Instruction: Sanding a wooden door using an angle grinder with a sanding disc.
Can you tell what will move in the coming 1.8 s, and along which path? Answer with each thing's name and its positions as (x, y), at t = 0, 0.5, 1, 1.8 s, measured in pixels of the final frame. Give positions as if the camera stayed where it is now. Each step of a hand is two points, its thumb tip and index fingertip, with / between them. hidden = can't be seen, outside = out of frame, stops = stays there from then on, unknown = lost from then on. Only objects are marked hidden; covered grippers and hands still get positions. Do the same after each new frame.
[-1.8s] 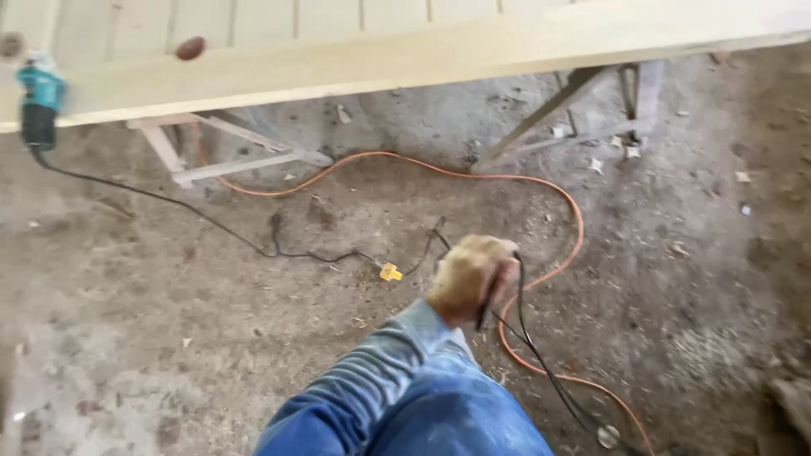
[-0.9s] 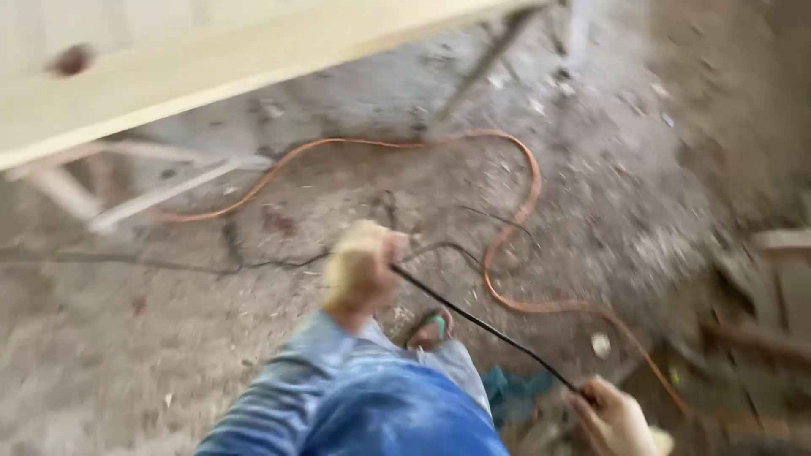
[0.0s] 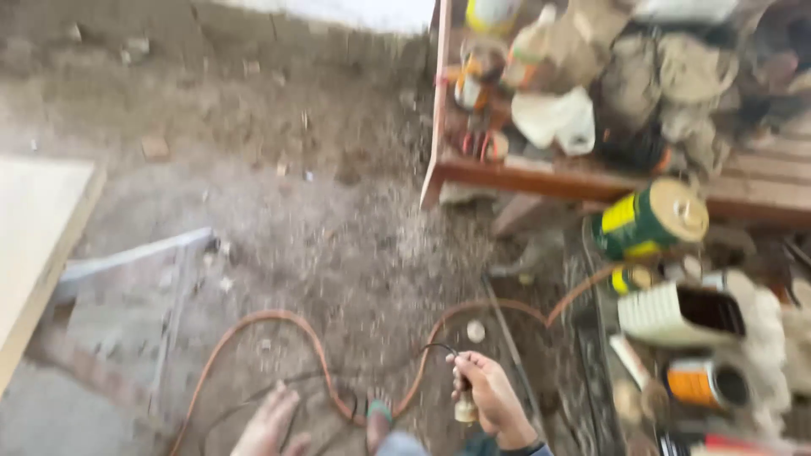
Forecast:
black extension cord: (367, 370) (377, 264) hidden hidden
right hand: (461, 352)/(453, 356) (478, 290)/(472, 282) (399, 203)/(399, 200) outside

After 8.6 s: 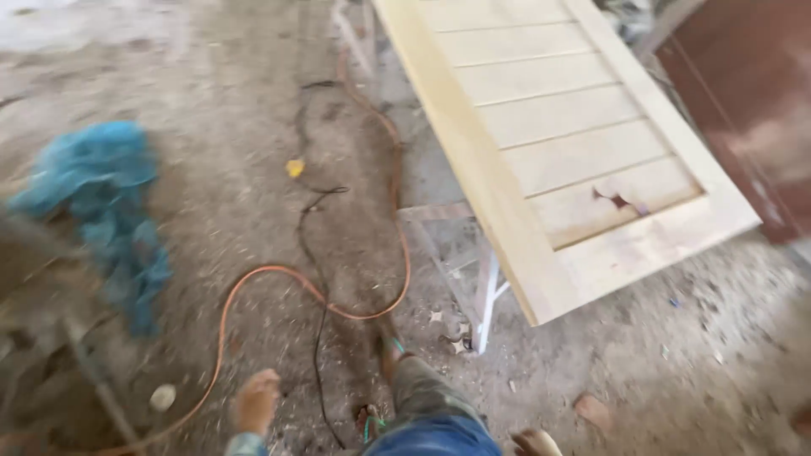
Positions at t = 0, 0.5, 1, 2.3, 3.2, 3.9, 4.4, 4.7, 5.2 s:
right hand: (505, 428)/(506, 425) (427, 191)/(431, 196) (392, 81)/(397, 89) outside outside outside (26, 68)/(32, 69) (163, 104)/(162, 101) (317, 42)/(317, 50)

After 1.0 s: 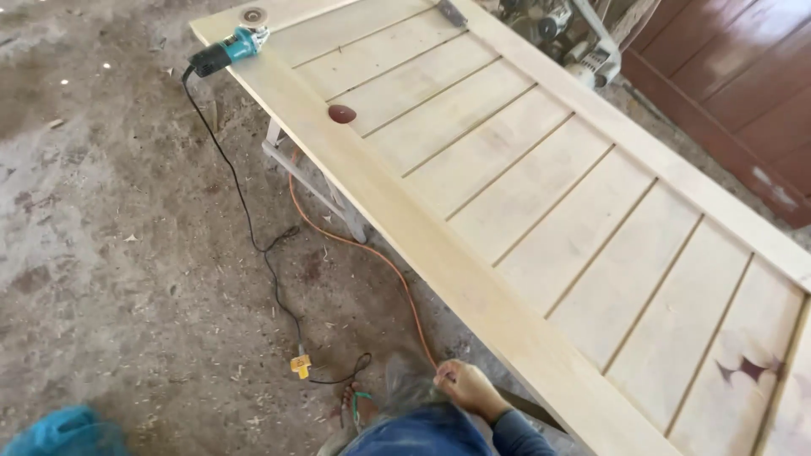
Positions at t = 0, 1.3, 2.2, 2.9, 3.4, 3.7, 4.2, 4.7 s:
worn pale-rimmed sanding disc: (253, 15) (253, 15) (253, 15) (253, 15) (253, 15) (253, 15) (253, 15) (254, 52)
gray sandpaper piece: (452, 13) outside (327, 126) (209, 301) hidden hidden hidden hidden
left hand: (208, 430)/(204, 423) (336, 71)/(335, 56) (349, 115)/(353, 115) (274, 293)/(283, 297) (299, 304)/(313, 310) unknown
right hand: (437, 378)/(442, 375) (441, 40)/(444, 44) (295, 236)/(301, 243) (258, 299)/(261, 302) outside outside (285, 295)/(286, 298) (333, 141)/(334, 150)

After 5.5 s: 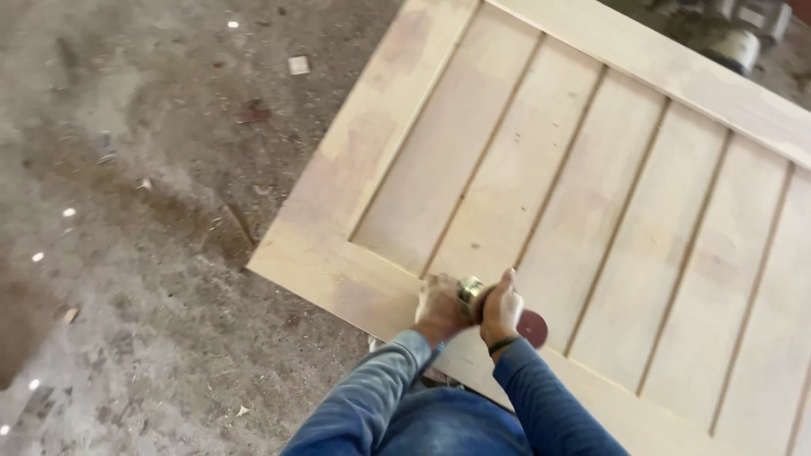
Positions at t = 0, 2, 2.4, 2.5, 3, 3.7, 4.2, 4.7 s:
teal angle grinder: (461, 301) (460, 306) (451, 333) (454, 315) (448, 323) (448, 322) (453, 338) (446, 342)
worn pale-rimmed sanding disc: (485, 303) (483, 298) (492, 312) (497, 324) (497, 365) stops
left hand: (491, 323)/(464, 295) (475, 318)/(465, 294) (469, 322)/(460, 299) (471, 328)/(466, 306) (464, 336)/(456, 286) (456, 330)/(449, 287) (450, 358)/(454, 309) (436, 373)/(432, 312)

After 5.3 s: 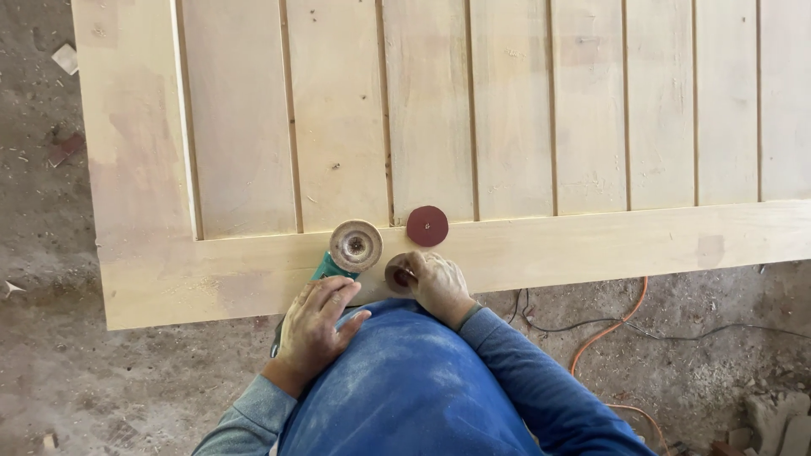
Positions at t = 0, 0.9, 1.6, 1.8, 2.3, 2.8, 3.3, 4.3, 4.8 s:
teal angle grinder: (329, 272) (317, 274) (317, 274) (313, 284) (309, 282) (321, 276) (303, 282) (290, 278) (277, 283)
dark red sanding disc: (427, 225) (427, 225) (427, 225) (427, 225) (421, 227) (408, 226) (357, 248) stops
worn pale-rimmed sanding disc: (403, 274) (370, 293) (260, 285) stops
worn brownish sanding disc: hidden (407, 271) (414, 254) (366, 249) (359, 247) (363, 248) hidden hidden hidden
left hand: (367, 313)/(353, 280) (351, 281)/(358, 289) (263, 273)/(247, 261) (324, 251)/(313, 234) (352, 251)/(340, 219) (348, 250)/(342, 221) (351, 244)/(339, 219) (351, 245)/(342, 217) (355, 247)/(349, 220)
right hand: (409, 274)/(413, 266) (416, 293)/(427, 282) (422, 258)/(428, 254) (384, 240)/(394, 244) (413, 218)/(425, 200) (420, 211)/(423, 220) (366, 233)/(382, 235) (361, 247)/(376, 238) (363, 243)/(379, 225)

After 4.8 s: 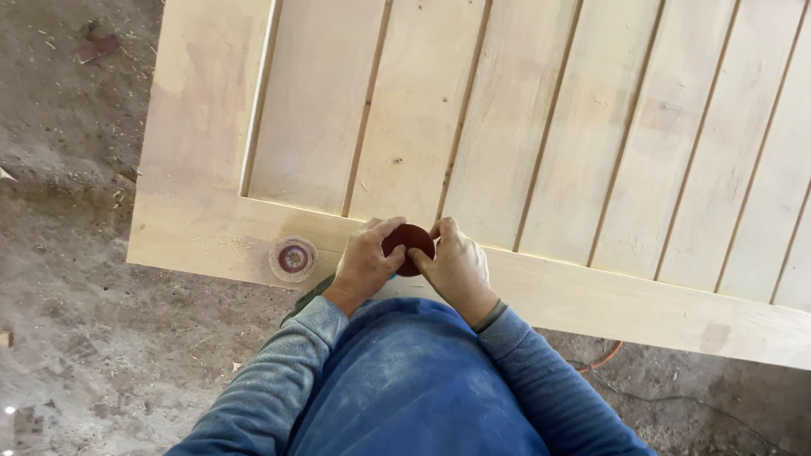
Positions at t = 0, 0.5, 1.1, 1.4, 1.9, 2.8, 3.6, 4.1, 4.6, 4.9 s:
teal angle grinder: (345, 279) (323, 284) (318, 285) (314, 288) (317, 285) (319, 284) (312, 286) (295, 295) (302, 301) (288, 312)
right hand: (414, 249)/(434, 236) (408, 252)/(416, 255) (413, 250)/(426, 241) (413, 246)/(416, 237) (413, 259)/(418, 251) (416, 254)/(437, 239) (413, 254)/(433, 237) (412, 253)/(419, 248) (418, 253)/(430, 242) (412, 253)/(418, 239)

